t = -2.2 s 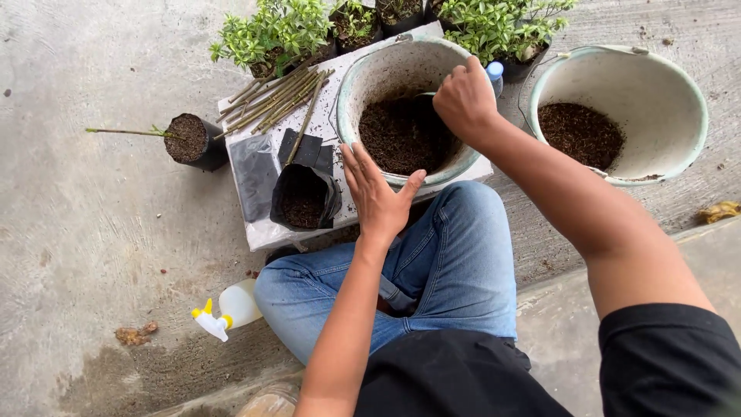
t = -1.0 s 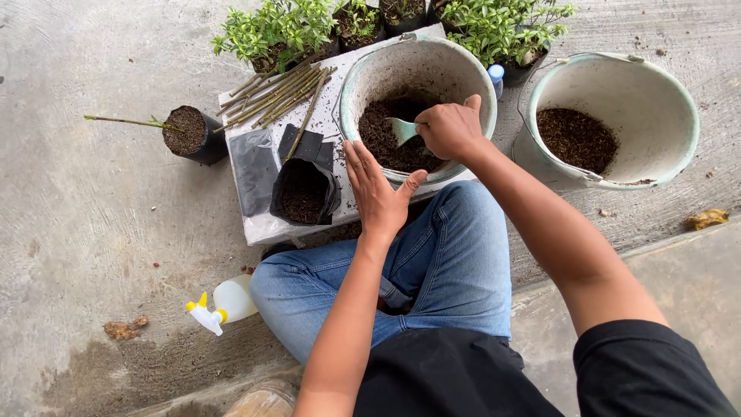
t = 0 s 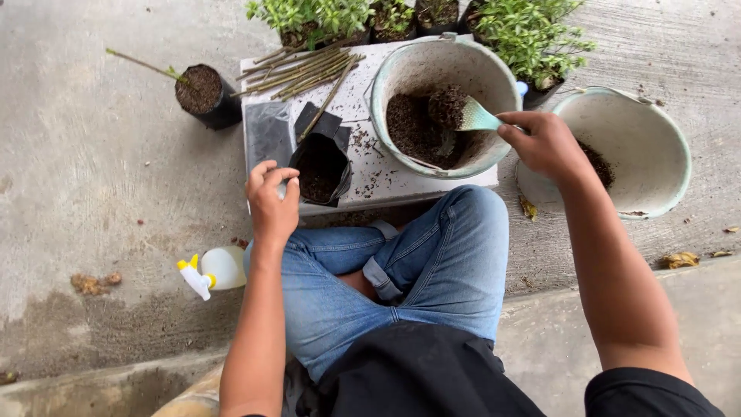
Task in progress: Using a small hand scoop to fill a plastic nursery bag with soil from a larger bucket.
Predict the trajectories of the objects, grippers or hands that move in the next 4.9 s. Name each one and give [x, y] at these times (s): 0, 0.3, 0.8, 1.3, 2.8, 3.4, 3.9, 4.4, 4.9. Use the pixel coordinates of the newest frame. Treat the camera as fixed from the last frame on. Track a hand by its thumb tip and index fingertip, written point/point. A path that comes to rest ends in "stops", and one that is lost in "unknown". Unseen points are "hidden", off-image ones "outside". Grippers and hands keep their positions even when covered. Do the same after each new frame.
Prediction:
small pale green hand scoop: [472, 115] [422, 132] [343, 179] [347, 156] [345, 182] [332, 162] [329, 175] [331, 183] [336, 163]
left hand: [297, 182]/[298, 176] [303, 178]/[306, 170] [299, 181]/[300, 158] [299, 180]/[300, 156] [301, 183]/[300, 152] [315, 192]/[305, 167] [314, 196]/[302, 163] stops
right hand: [501, 131]/[496, 118] [447, 152]/[442, 133] [370, 188]/[364, 176] [379, 178]/[365, 161] [375, 193]/[364, 182] [371, 166]/[352, 170] [366, 169]/[348, 178] [366, 177]/[349, 185] [370, 166]/[356, 173]

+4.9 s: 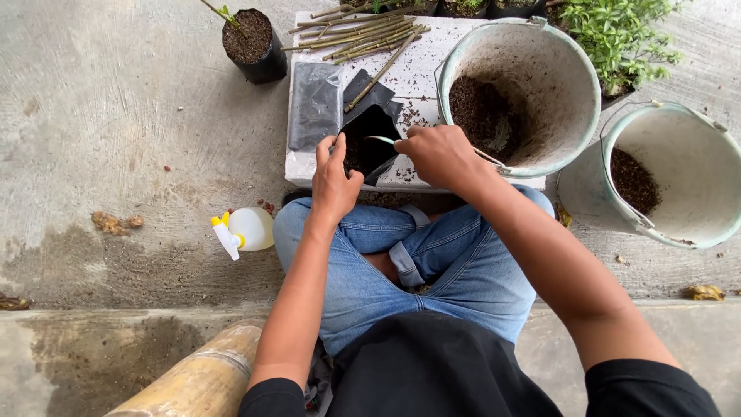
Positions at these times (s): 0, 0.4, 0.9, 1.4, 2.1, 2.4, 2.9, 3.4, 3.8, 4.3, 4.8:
small pale green hand scoop: [382, 139] [379, 126] [372, 144] [370, 148] [363, 158] [365, 150] [369, 138] [367, 138] [368, 138] [382, 125] [385, 134]
right hand: [418, 148]/[400, 152] [419, 135]/[400, 140] [409, 154]/[387, 156] [403, 164]/[386, 163] [389, 169]/[375, 158] [389, 160]/[379, 149] [395, 143]/[397, 153] [395, 147]/[391, 150] [397, 146]/[392, 145] [416, 144]/[404, 143] [417, 154]/[402, 151]

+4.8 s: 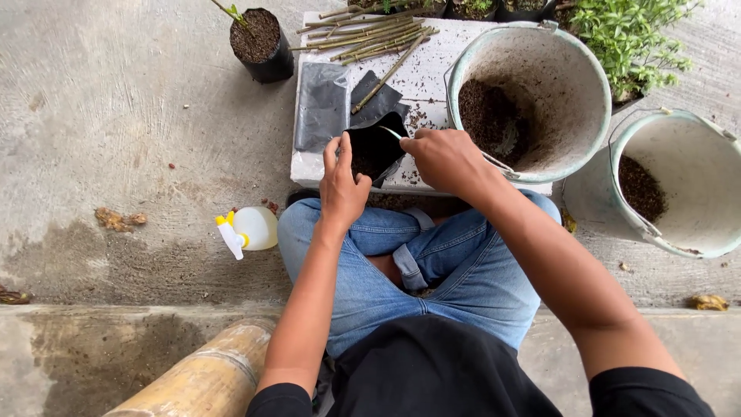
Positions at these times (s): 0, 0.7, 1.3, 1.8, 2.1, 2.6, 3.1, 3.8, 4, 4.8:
small pale green hand scoop: [391, 132] [384, 130] [378, 152] [379, 152] [377, 147] [389, 137] [385, 155] hidden hidden [397, 132]
left hand: [356, 177]/[344, 133] [372, 176]/[356, 146] [381, 179]/[382, 169] [381, 181]/[383, 171] [383, 183]/[384, 172] [389, 176]/[392, 168] stops
right hand: [424, 152]/[409, 149] [426, 134]/[405, 139] [408, 135]/[400, 145] [401, 150]/[399, 154] [403, 150]/[400, 153] [430, 120]/[412, 129] [413, 136]/[406, 144] [397, 132]/[398, 137] [400, 131]/[399, 135] [430, 126]/[424, 129]

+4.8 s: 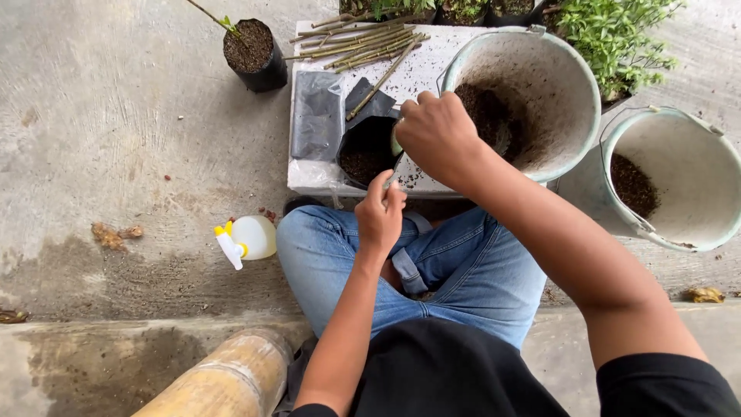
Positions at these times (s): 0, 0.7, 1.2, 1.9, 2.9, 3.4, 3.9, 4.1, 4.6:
small pale green hand scoop: [396, 139] [387, 161] [379, 160] [370, 165] [468, 135] [512, 91] [492, 110] [487, 126] [487, 124]
left hand: [393, 185]/[391, 171] [354, 170]/[354, 158] [353, 170]/[346, 148] [344, 177]/[341, 146] [358, 175]/[355, 151] [497, 154]/[448, 108] stops
right hand: [429, 132]/[423, 135] [407, 186]/[399, 171] [401, 190]/[392, 172] [397, 192]/[385, 177] [505, 163]/[492, 149] [535, 113]/[534, 112] [515, 118]/[519, 130] [504, 120]/[514, 134] [499, 120]/[509, 130]

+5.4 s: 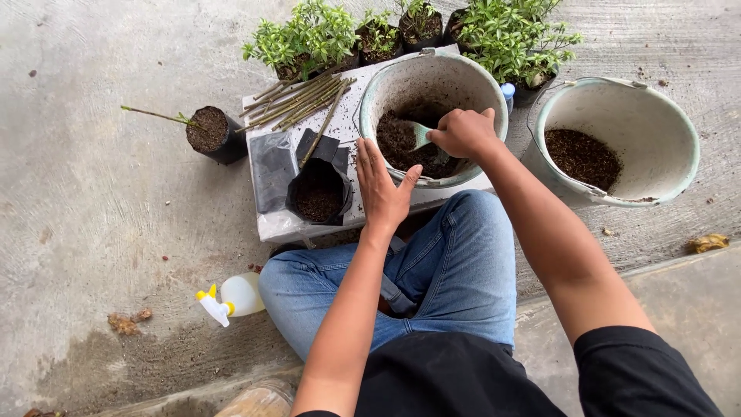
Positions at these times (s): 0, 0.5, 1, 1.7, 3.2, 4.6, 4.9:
small pale green hand scoop: [420, 134] [435, 115] [379, 161] [333, 197] [329, 176] [338, 181] [323, 190]
left hand: [421, 165]/[368, 137] [296, 194]/[296, 188] [300, 200]/[297, 180] [298, 202]/[297, 175] [303, 205]/[297, 175] stops
right hand: [431, 129]/[442, 140] [455, 117]/[465, 127] [410, 175]/[400, 165] [360, 208]/[348, 195] [366, 198]/[344, 183] [367, 200]/[353, 182] [349, 200]/[338, 189]

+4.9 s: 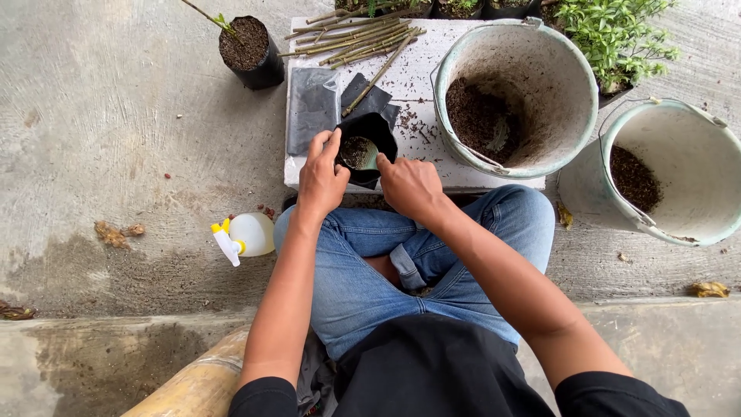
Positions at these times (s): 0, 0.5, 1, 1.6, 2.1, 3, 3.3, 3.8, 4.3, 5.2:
small pale green hand scoop: [364, 154] [358, 147] [374, 153] [382, 146] [372, 137] [370, 140] hidden hidden hidden [362, 158]
left hand: [336, 169]/[338, 128] [336, 169]/[336, 129] [336, 170]/[337, 130] [354, 171]/[345, 147] [374, 184]/[374, 176] [380, 178]/[378, 168] [379, 176]/[381, 168] [380, 177]/[383, 167] [378, 180]/[381, 170] [365, 192]/[358, 177]
right hand: [391, 173]/[379, 157] [388, 162]/[376, 149] [396, 166]/[398, 169] [414, 155]/[401, 151] [407, 142]/[391, 145] [409, 126]/[399, 137] [393, 132]/[394, 148] [387, 124]/[390, 134] [394, 128]/[394, 136] [387, 151]/[384, 157]

